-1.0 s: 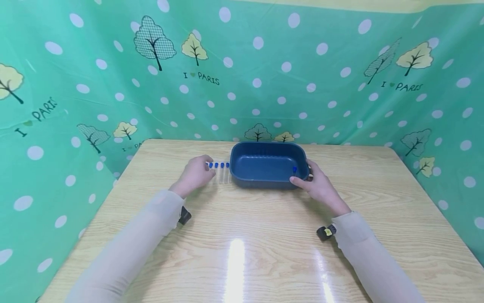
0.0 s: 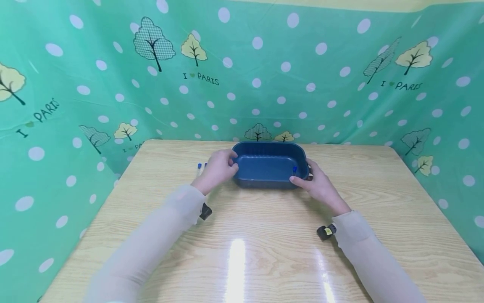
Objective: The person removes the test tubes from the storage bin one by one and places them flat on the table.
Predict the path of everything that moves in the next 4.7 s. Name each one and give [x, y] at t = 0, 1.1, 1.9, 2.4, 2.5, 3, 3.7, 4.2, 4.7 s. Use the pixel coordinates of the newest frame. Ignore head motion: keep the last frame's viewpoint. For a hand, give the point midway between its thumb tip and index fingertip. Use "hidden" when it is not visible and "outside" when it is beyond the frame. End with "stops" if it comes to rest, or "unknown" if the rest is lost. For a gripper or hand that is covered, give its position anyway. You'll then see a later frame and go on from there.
left hand: [234, 161] [259, 160] [275, 163] [281, 165] [282, 166] [288, 168] [293, 170] [299, 173] [297, 172]

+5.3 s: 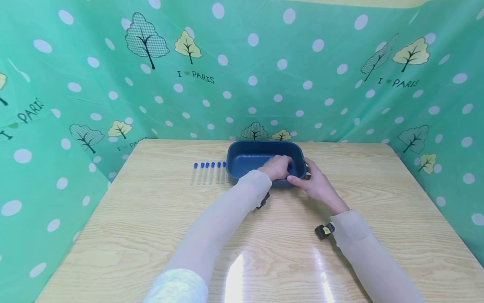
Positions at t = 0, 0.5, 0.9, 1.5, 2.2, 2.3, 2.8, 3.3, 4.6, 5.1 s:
clear test tube with blue cap: [290, 169] [288, 168] [282, 165] [273, 158] [264, 158] [261, 159] [252, 160] [244, 162] [219, 159] [210, 161]
left hand: [292, 170] [289, 169] [282, 164] [276, 156] [265, 156] [263, 156] [253, 157] [245, 159] [219, 158] [209, 160]

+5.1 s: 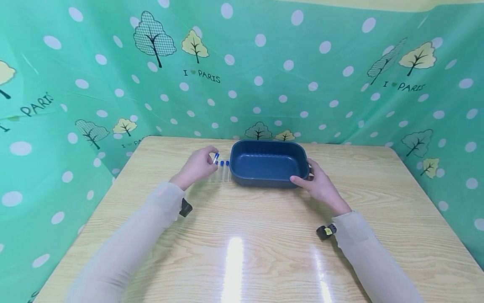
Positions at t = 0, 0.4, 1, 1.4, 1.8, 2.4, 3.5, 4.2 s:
clear test tube with blue cap: [215, 160] [207, 161] [199, 162] [194, 164] [193, 167] [193, 167] [191, 167] hidden
left hand: [213, 159] [206, 160] [196, 161] [191, 162] [189, 165] [188, 164] [186, 164] unknown

